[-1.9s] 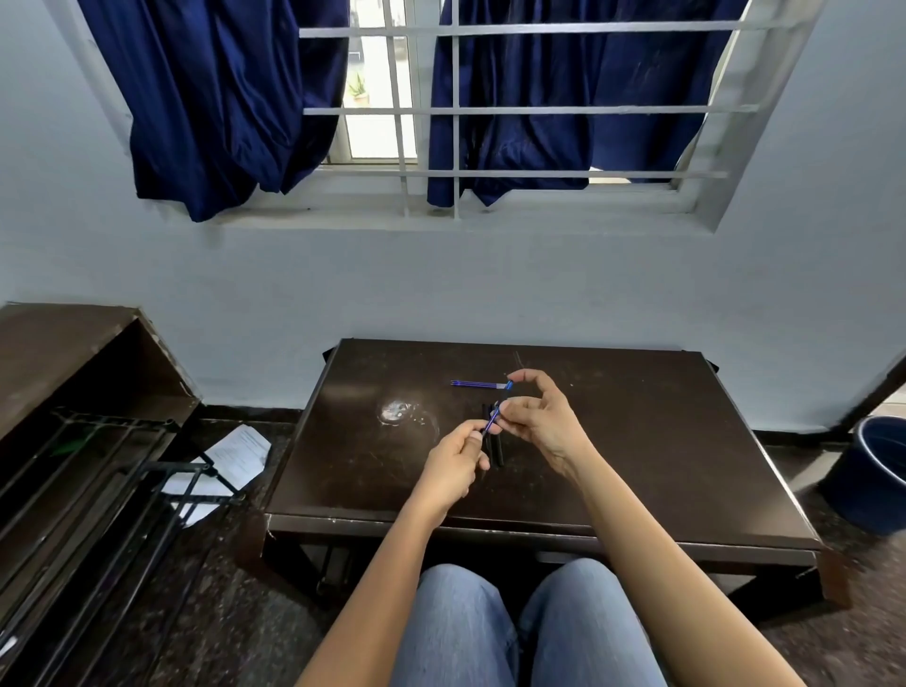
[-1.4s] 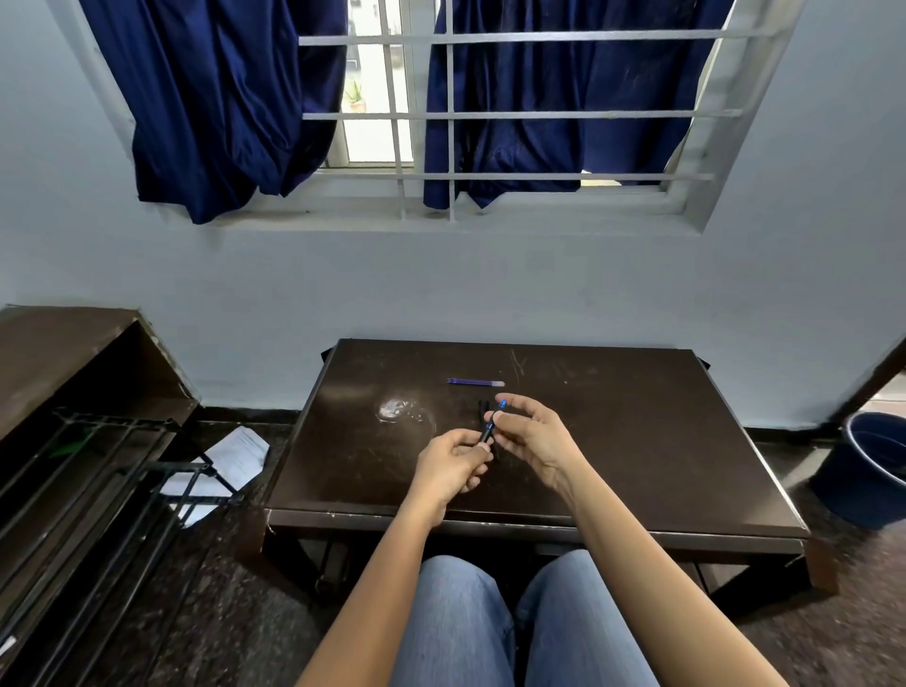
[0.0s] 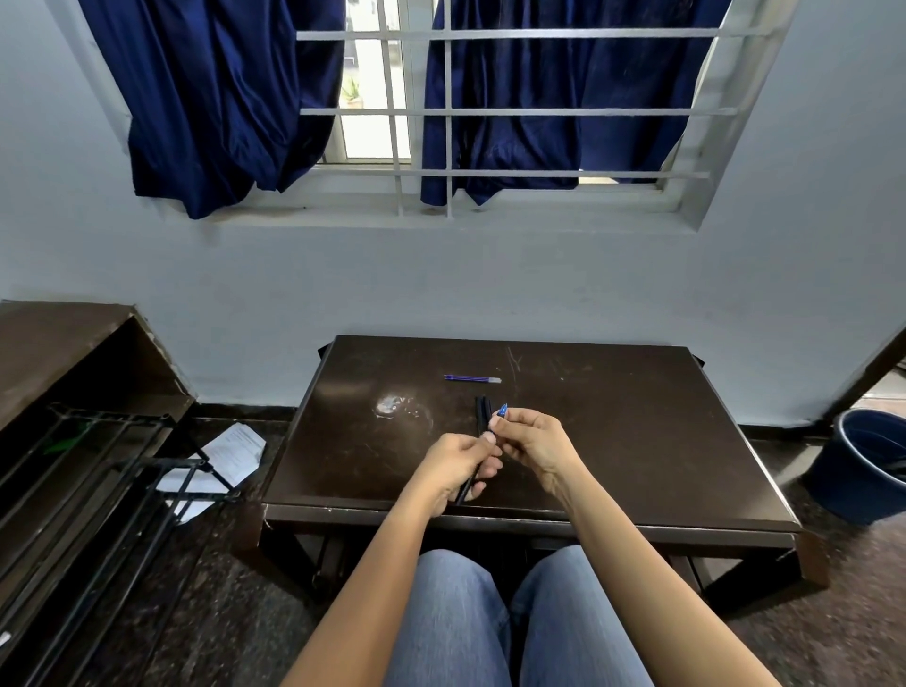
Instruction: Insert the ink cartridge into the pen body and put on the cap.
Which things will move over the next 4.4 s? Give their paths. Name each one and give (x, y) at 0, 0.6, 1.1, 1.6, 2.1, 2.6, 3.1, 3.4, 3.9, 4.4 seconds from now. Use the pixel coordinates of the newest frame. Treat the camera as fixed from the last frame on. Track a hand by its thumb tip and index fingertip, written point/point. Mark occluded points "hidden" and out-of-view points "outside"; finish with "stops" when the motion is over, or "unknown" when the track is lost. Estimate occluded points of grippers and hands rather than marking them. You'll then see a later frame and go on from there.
left hand: (491, 432)/(504, 452) (495, 449)/(505, 456) (501, 450)/(498, 450) (497, 445)/(496, 447) (491, 444)/(502, 457) (494, 443)/(501, 460) (485, 442)/(494, 463) (489, 438)/(489, 456) (483, 441)/(489, 457) (467, 443)/(483, 452)
right hand: (490, 422)/(488, 422) (489, 426)/(489, 426) (489, 426)/(489, 425) (489, 426)/(489, 427) (484, 430)/(484, 429) (493, 422)/(477, 417) (480, 423)/(478, 419) (484, 417)/(465, 411) (483, 426)/(475, 422) (467, 429)/(459, 426)

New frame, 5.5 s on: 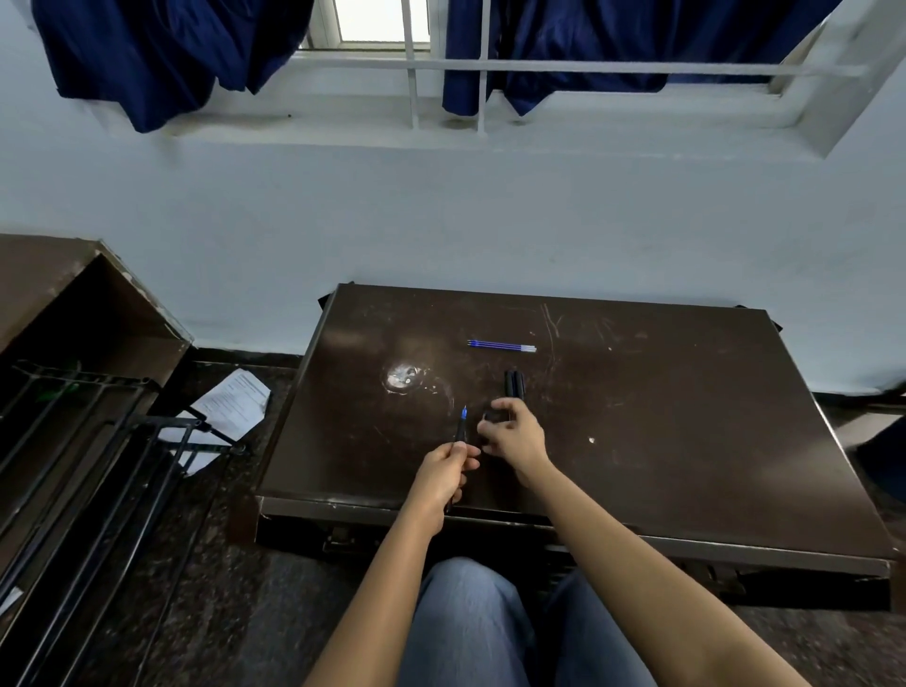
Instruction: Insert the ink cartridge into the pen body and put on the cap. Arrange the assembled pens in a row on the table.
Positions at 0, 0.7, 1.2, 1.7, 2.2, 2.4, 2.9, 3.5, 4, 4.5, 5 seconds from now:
dark pen body: (459, 450) (474, 441) (473, 441) (483, 435) (478, 416) (485, 405) (492, 404) (483, 404) (465, 404) stops
dark pen cap: (487, 414) (491, 392) (494, 413) (498, 409) (479, 390) (484, 380) (492, 379) (484, 380) (466, 379) stops
dark capped pen: (510, 387) (510, 387) (510, 387) (510, 387) (510, 387) (510, 403) (508, 403) (492, 400) (474, 401) (475, 409) (475, 409)
dark capped pen: (520, 387) (520, 387) (520, 387) (520, 387) (521, 409) (519, 405) (517, 404) (499, 400) (481, 400) (483, 408) (483, 408)
left hand: (460, 444)/(480, 452) (477, 437)/(499, 446) (483, 437)/(494, 451) (485, 434)/(494, 442) (485, 420)/(483, 422) (495, 412)/(486, 410) (500, 403)/(486, 386) (482, 404)/(476, 385) (464, 405)/(458, 386) stops
right hand: (481, 427)/(489, 412) (482, 400)/(482, 380) (488, 419)/(493, 398) (495, 417)/(495, 394) (531, 405)/(532, 393) (518, 413)/(526, 390) (516, 415)/(524, 389) (497, 418)/(502, 388) (479, 417)/(483, 387) (516, 353)/(511, 336) (511, 346)/(505, 341)

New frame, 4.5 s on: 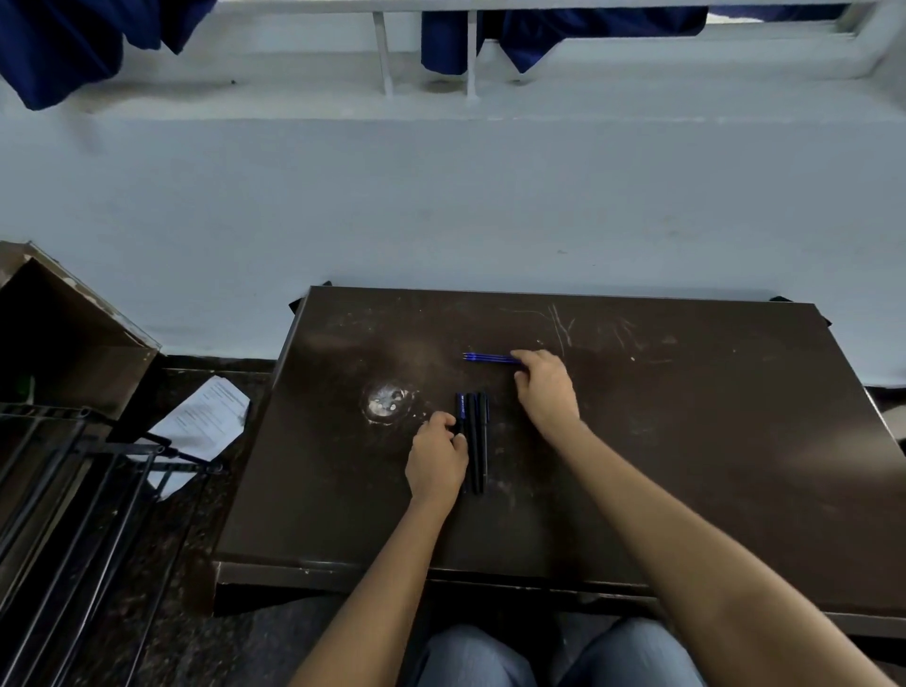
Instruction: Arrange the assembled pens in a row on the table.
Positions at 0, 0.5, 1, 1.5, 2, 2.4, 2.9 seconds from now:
dark capped pen: (474, 442) (474, 442) (474, 442) (475, 434) (478, 422) stops
dark capped pen: (483, 441) (483, 441) (483, 441) (485, 432) (488, 425) stops
bunch of blue ink refills: (501, 358) (502, 361) (558, 393) (593, 426) stops
left hand: (457, 433)/(452, 418) (463, 433)/(450, 420) (464, 437)/(450, 429) (491, 441)/(452, 409) (479, 451)/(464, 410) stops
right hand: (523, 372)/(516, 350) (515, 361)/(508, 352) (570, 404)/(568, 402) (604, 437)/(604, 436) (598, 435)/(600, 428) (600, 434)/(604, 428) (603, 433)/(607, 431)

